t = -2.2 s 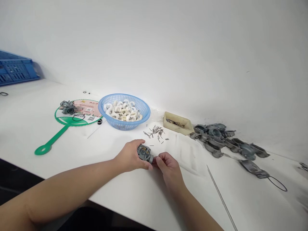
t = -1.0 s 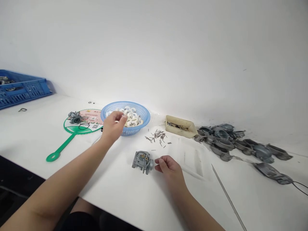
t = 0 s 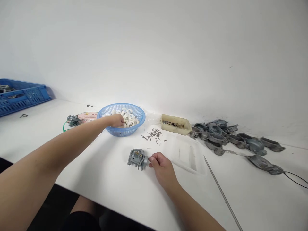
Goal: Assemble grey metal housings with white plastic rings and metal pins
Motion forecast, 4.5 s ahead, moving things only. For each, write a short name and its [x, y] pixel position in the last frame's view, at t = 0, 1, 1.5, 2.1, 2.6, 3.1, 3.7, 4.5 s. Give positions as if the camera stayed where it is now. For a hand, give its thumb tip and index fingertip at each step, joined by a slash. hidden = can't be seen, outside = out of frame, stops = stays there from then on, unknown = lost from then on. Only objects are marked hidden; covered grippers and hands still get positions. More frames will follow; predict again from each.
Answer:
white plastic ring: hidden [134, 147] [134, 148] [133, 149] [133, 148] [135, 152] stops
left hand: [122, 125]/[122, 127] [139, 153]/[135, 142] [138, 153]/[136, 145] [135, 149]/[133, 138] [134, 146]/[134, 143] [133, 148]/[138, 146] [136, 157]/[140, 146] [139, 161]/[139, 149]

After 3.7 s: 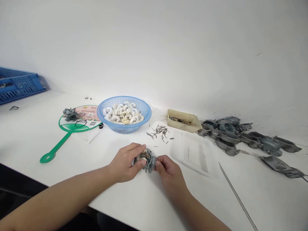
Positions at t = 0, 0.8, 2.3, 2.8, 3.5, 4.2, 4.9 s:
left hand: [144, 161]/[148, 147] [147, 164]/[147, 150] [149, 164]/[144, 152] stops
right hand: [157, 160]/[156, 166] [156, 160]/[156, 165] [156, 157]/[154, 158] [155, 158]/[155, 161] [156, 160]/[158, 162] [153, 161]/[154, 163] [153, 160]/[153, 163]

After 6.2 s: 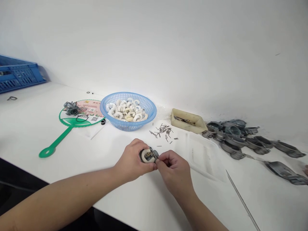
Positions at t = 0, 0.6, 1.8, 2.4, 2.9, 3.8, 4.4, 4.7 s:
left hand: [155, 165]/[150, 154] [148, 162]/[152, 151] [148, 161]/[151, 155] [147, 160]/[148, 155] [147, 160]/[148, 154] [148, 159]/[149, 154] [146, 161]/[145, 144] [147, 161]/[146, 146]
right hand: [160, 161]/[159, 164] [157, 159]/[159, 163] [155, 158]/[158, 162] [154, 157]/[156, 159] [155, 159]/[155, 157] [154, 159]/[155, 155] [153, 160]/[154, 159] [156, 159]/[155, 163]

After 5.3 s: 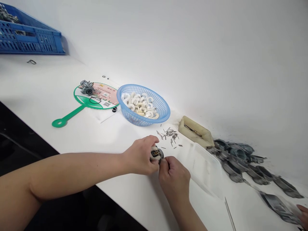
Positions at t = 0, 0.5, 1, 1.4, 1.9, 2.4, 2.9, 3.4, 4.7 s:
grey metal housing: [157, 155] [157, 154] [156, 153] [156, 153] [156, 154] [156, 155] [159, 161] [162, 164] [157, 153]
white plastic ring: [155, 155] [156, 154] [155, 153] [155, 153] [154, 153] [155, 154] [157, 161] [159, 164] [154, 153]
small metal pin: hidden hidden hidden hidden hidden [160, 157] hidden hidden [179, 167]
left hand: [154, 160]/[158, 143] [153, 159]/[157, 145] [154, 159]/[156, 145] [154, 159]/[156, 144] [153, 159]/[157, 143] [155, 160]/[158, 144] [155, 164]/[161, 152] [156, 168]/[164, 157] [155, 155]/[161, 144]
right hand: [165, 160]/[164, 168] [164, 159]/[162, 168] [164, 158]/[162, 165] [163, 158]/[162, 164] [163, 157]/[161, 163] [164, 158]/[162, 165] [168, 165]/[167, 172] [170, 169]/[164, 176] [181, 172]/[177, 179]

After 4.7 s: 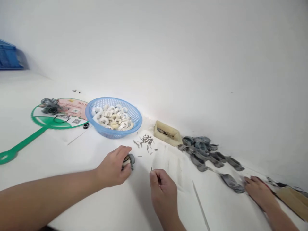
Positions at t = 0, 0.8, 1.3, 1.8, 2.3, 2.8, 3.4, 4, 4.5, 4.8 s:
grey metal housing: [129, 161] [131, 162] [131, 160] [130, 161] [129, 159] [127, 162] [127, 171] [127, 169] [127, 169] [128, 172]
white plastic ring: [127, 162] [128, 163] [128, 161] [128, 160] [127, 159] [125, 161] [124, 170] [126, 168] [125, 168] hidden
small metal pin: hidden hidden hidden hidden hidden [148, 157] [143, 171] [136, 172] [136, 173] [133, 169]
left hand: [127, 164]/[132, 151] [128, 165]/[135, 154] [128, 165]/[135, 153] [128, 164]/[135, 153] [128, 164]/[133, 150] [126, 165]/[132, 151] [128, 175]/[132, 159] [129, 175]/[131, 157] [129, 174]/[134, 156] [130, 170]/[137, 165]
right hand: [153, 174]/[151, 182] [170, 125]/[170, 124] [140, 146]/[138, 145] [139, 145]/[136, 140] [144, 138]/[141, 132] [146, 157]/[146, 153] [146, 166]/[149, 162] [141, 171]/[147, 165] [141, 171]/[147, 165] [137, 169]/[144, 163]

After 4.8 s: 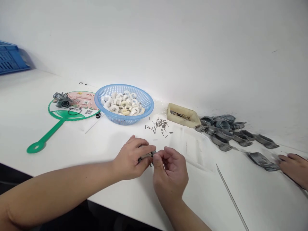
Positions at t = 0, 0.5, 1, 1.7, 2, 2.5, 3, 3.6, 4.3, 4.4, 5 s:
grey metal housing: [148, 157] [150, 151] [150, 154] [148, 152] stops
left hand: [150, 156]/[156, 151] [150, 152]/[156, 151] [149, 155]/[154, 158] [152, 158]/[149, 137] [151, 157]/[149, 136] [153, 159]/[148, 137] [152, 159]/[148, 137] [155, 163]/[149, 138] [153, 160]/[148, 139] [152, 159]/[148, 140] [152, 157]/[149, 143]
right hand: [158, 154]/[165, 148] [155, 149]/[162, 145] [158, 157]/[154, 153] [159, 157]/[162, 148] [159, 157]/[161, 149] [159, 157]/[165, 148] stops

